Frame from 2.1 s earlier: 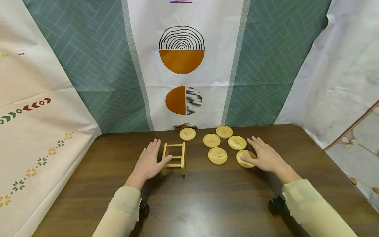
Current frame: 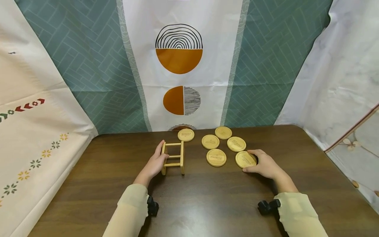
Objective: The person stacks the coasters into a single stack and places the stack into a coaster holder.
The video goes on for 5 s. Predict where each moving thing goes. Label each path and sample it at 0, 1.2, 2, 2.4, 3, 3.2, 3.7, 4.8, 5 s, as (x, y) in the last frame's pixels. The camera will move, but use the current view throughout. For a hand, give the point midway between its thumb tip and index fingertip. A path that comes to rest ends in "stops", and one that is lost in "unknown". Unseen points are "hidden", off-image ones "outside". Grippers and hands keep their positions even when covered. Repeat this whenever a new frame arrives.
round wooden coaster: (245, 159) (244, 155) (241, 151) (239, 148) (238, 144) stops

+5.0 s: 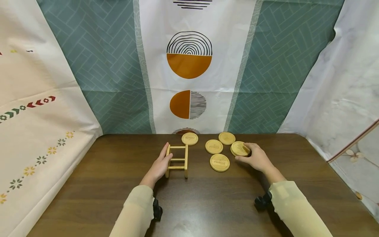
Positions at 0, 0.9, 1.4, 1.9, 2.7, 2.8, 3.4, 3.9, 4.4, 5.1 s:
right hand: (239, 150) (232, 154) (228, 156) (225, 158) (219, 161) (219, 161) (218, 163) (219, 163) (220, 162) (222, 159)

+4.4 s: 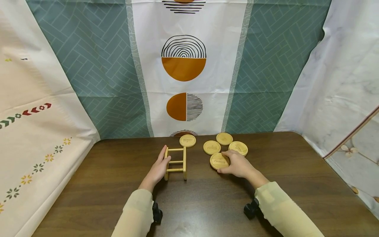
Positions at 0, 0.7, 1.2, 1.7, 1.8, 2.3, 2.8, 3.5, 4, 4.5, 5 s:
round wooden coaster: (220, 161) (222, 159) (225, 157) (228, 155) (229, 155) (231, 153) (233, 152) (236, 150) (238, 149) stops
right hand: (218, 162) (220, 160) (223, 158) (227, 156) (227, 155) unknown

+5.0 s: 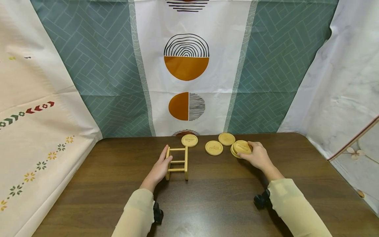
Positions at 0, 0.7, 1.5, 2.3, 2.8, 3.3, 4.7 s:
round wooden coaster: (239, 150) (239, 150) (240, 150) (239, 152) (238, 153) (235, 155) (222, 162)
round wooden coaster: (243, 148) (241, 148) (240, 148) (239, 150) (238, 152) (236, 154) (223, 161)
round wooden coaster: (238, 152) (238, 152) (239, 152) (238, 154) (237, 155) (235, 157) (221, 165)
right hand: (243, 148) (241, 148) (241, 148) (239, 150) (238, 152) (236, 153) (221, 161)

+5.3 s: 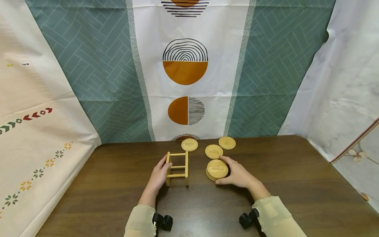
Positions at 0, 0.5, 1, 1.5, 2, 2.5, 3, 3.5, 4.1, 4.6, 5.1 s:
round wooden coaster: (227, 143) (227, 143) (227, 143) (227, 143) (226, 143) (227, 143) (229, 145) (231, 147) (231, 149) (232, 151) (233, 154)
right hand: (216, 168) (227, 157) (229, 152) (230, 143) (227, 142) (227, 143) (230, 145) (231, 146) (231, 147) (233, 149) (233, 151)

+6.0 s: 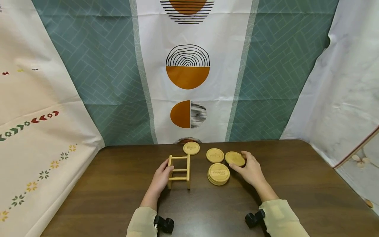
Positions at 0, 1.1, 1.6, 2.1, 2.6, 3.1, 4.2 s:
round wooden coaster: (235, 159) (232, 160) (228, 163) (225, 166) (222, 169) stops
right hand: (235, 157) (232, 160) (228, 163) (225, 167) (222, 169) (220, 170) (219, 175)

